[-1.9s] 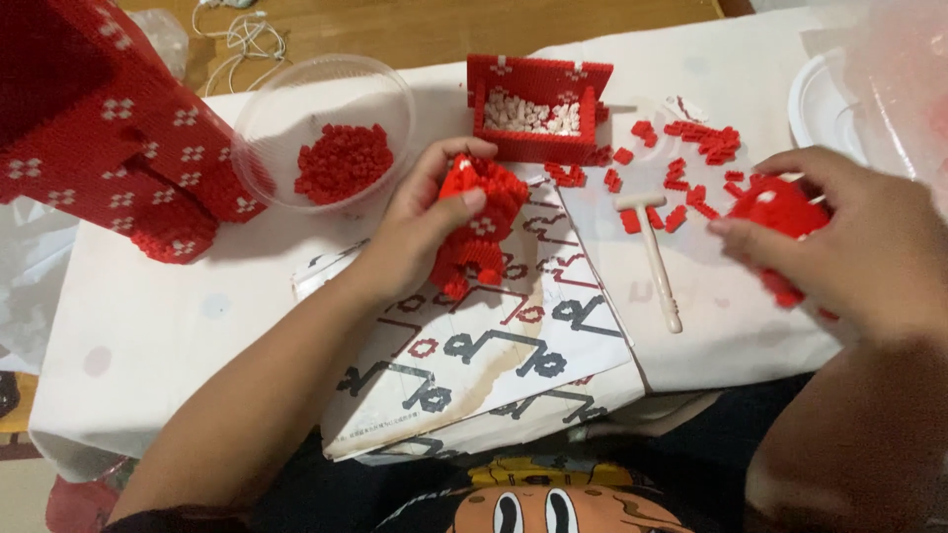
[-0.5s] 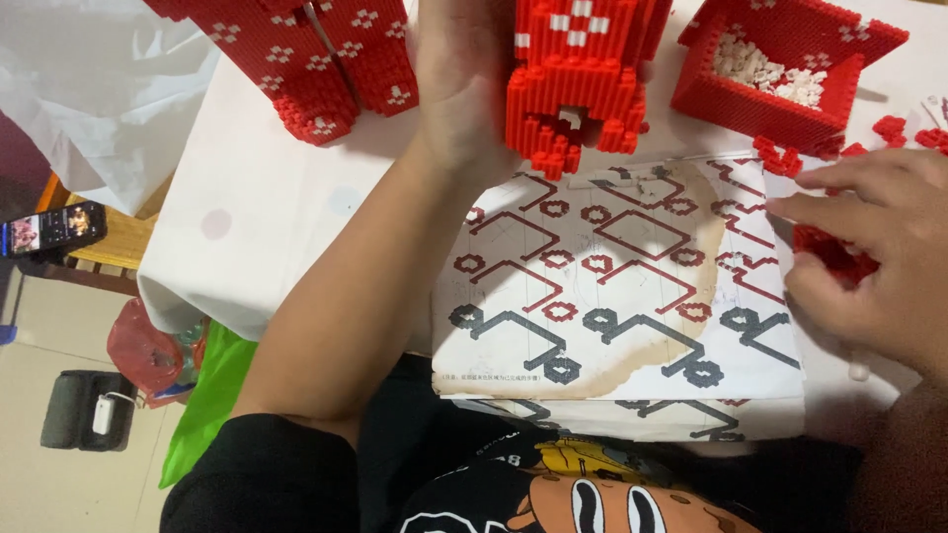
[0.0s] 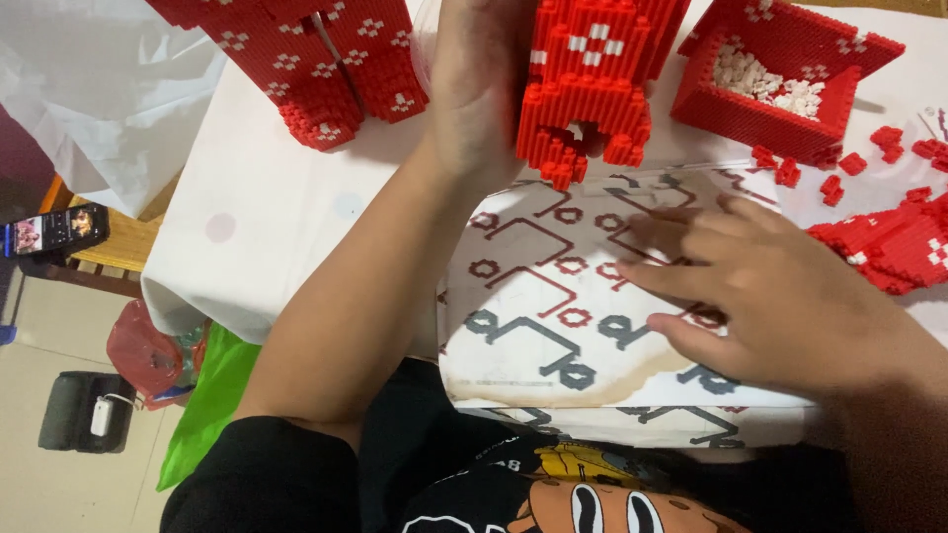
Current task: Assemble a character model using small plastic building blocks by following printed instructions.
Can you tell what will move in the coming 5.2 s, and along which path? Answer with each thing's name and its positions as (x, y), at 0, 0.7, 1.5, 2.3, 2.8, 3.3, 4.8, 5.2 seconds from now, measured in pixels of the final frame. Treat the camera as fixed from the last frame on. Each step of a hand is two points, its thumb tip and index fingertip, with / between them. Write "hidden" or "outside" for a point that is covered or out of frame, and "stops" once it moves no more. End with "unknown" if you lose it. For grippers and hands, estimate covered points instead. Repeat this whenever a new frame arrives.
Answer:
red block arm with claw-shaped end: (592, 81) (563, 86) (664, 234) (661, 188) (616, 190) (616, 190) (623, 208) (644, 195)
printed instruction sheet: (607, 293) (628, 306) (579, 303) stops
left hand: outside outside (676, 281)/(743, 187) (679, 239)/(650, 181) (562, 417)/(531, 222) (529, 316)/(489, 241) (636, 210)/(652, 176) (654, 240)/(712, 174)
right hand: (656, 328)/(621, 270) (678, 340)/(643, 288) (673, 336)/(651, 303) (665, 304)/(667, 219) (642, 296)/(647, 224) (640, 295)/(647, 220) (640, 308)/(661, 211) (657, 314)/(668, 228)

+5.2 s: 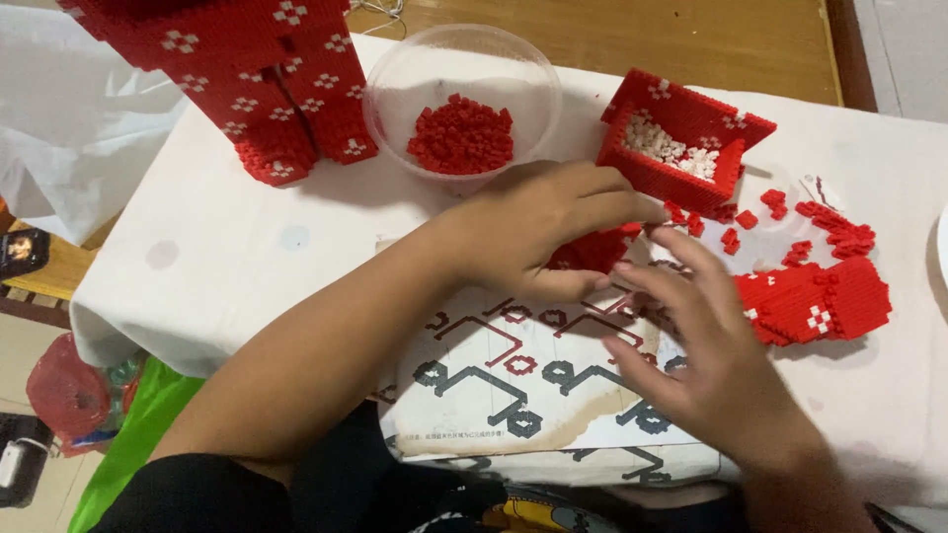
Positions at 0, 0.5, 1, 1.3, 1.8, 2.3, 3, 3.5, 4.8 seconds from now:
red block arm with claw-shaped end: (600, 246) (607, 214) (582, 213) (572, 195) (542, 160) (545, 141) (461, 113) (473, 92) (264, 181)
hollow red block arm section: (810, 303) (799, 323) (729, 302) (674, 286) (633, 262) (642, 246) (650, 254) (663, 253) (630, 267)
left hand: (610, 284)/(656, 228) (622, 231)/(668, 179) (574, 187)/(608, 145) (570, 189)/(597, 147) (549, 200)/(551, 127) (569, 175)/(523, 82) (400, 33)/(465, 44) (509, 132)/(492, 35) (690, 279)/(712, 202)
right hand: (615, 349)/(622, 272) (766, 363)/(792, 272) unknown

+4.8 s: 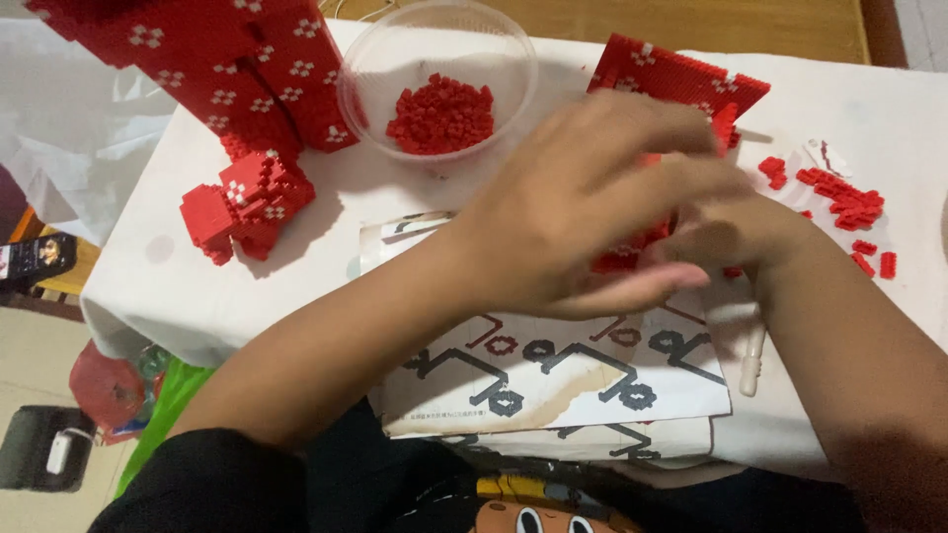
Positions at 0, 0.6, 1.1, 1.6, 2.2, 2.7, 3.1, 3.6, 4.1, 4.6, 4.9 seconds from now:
hollow red block arm section: (637, 244) (705, 117) (686, 123) (664, 119) (608, 71) (600, 74) (596, 86) (609, 103) (588, 111) (589, 135) (570, 133)
left hand: (695, 254)/(719, 166) (670, 177)/(683, 22) (687, 194)/(712, 107) (655, 174)/(690, 92) (580, 109)/(616, 14) (580, 107)/(632, 24) (596, 117)/(619, 44) (614, 153)/(621, 51) (597, 133)/(596, 80) (587, 118)/(617, 88) (562, 84)/(613, 93)
right hand: (629, 254)/(604, 209) (689, 192)/(677, 80) (806, 155)/(800, 8) (842, 135)/outside (565, 239)/(554, 172) (568, 257)/(563, 150) (618, 274)/(618, 197) (628, 197)/(640, 181) (685, 186)/(701, 288) (744, 113)/(749, 268) (750, 205)/(790, 226)

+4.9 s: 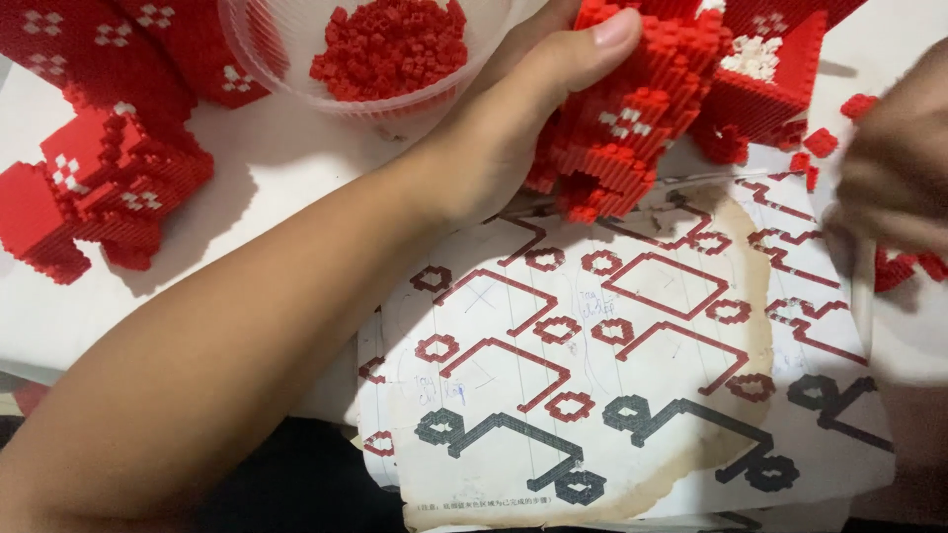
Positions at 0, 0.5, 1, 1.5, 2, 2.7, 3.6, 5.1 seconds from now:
hollow red block arm section: (628, 107) (615, 74) (633, 84) (602, 78) (656, 210) hidden (628, 164) (628, 164)
small red brick: hidden hidden hidden hidden hidden (690, 144) (739, 66) (750, 84)
small red brick: hidden hidden hidden hidden hidden hidden (726, 60) (755, 73)
left hand: (634, 28)/(683, 42) (612, 59)/outside (626, 100)/(680, 13) (599, 56)/(662, 35) (646, 249)/(714, 126) (739, 206)/(750, 156) (700, 95)/(686, 47) (723, 103)/(743, 50)
right hand: (830, 195)/(866, 217) (811, 71)/(887, 98) (789, 128)/(794, 124) (798, 96)/(813, 109) (778, 165)/(837, 166) (709, 172)/(764, 175) (715, 79)/(731, 48) (743, 110)/(752, 66)

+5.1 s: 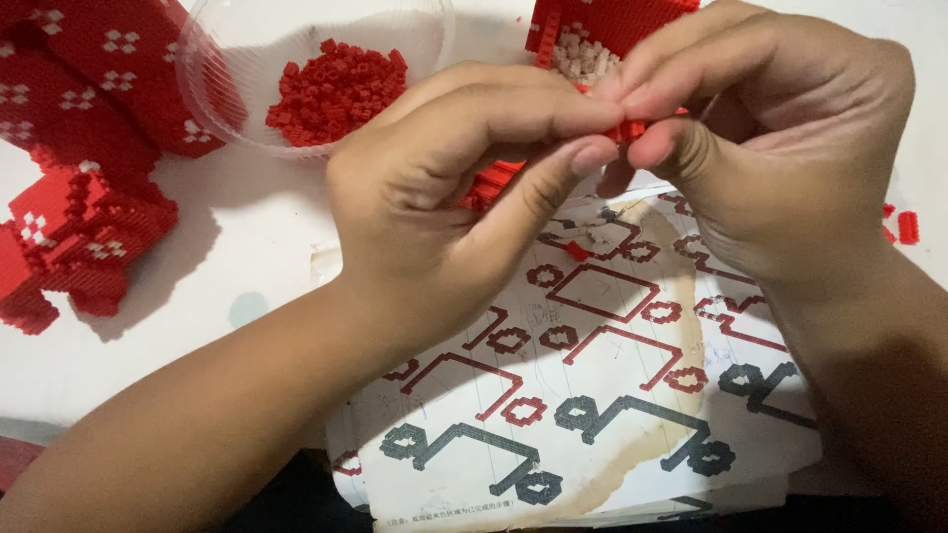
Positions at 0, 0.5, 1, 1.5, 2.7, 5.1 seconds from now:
hollow red block arm section: (493, 184) (493, 184) (493, 184) (522, 174) (568, 136) hidden
small red brick: (631, 130) (669, 91) (620, 239) (654, 155) hidden hidden
small red brick: (610, 132) (620, 197) (628, 249) (634, 290) stops
left hand: (603, 151)/(607, 109) (669, 232)/(672, 219) (598, 258)/(593, 251) (586, 157)/(611, 122) (632, 180)/(604, 82) unknown
right hand: (634, 150)/(643, 110) (670, 87)/(691, 81) (635, 238)/(630, 249) (650, 181)/(663, 181) (805, 59)/(734, 67) unknown

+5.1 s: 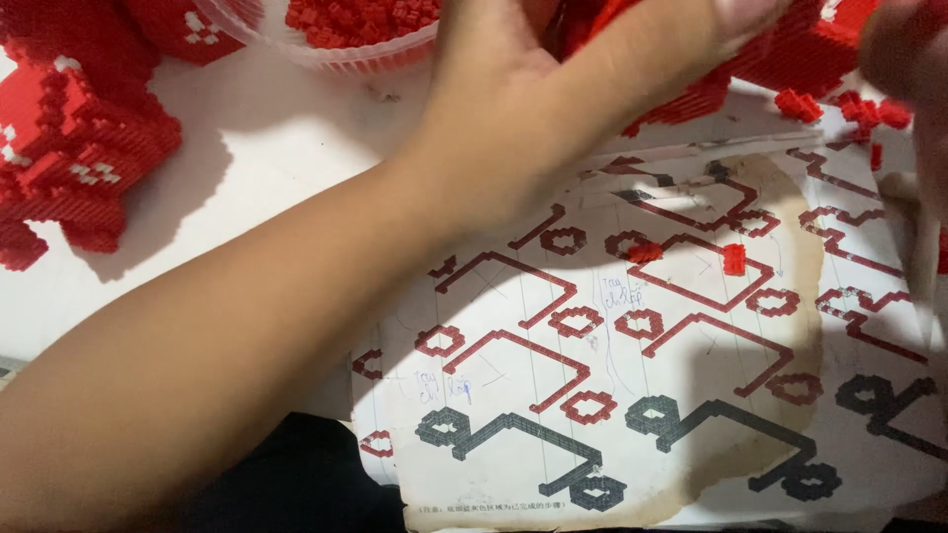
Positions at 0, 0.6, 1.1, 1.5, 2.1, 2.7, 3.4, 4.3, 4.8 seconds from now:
hollow red block arm section: hidden (674, 65) (676, 48) (678, 33) (680, 16) (737, 7) (766, 39) (763, 85) (773, 94)
small red brick: hidden hidden hidden hidden hidden (834, 76) (809, 95) outside outside

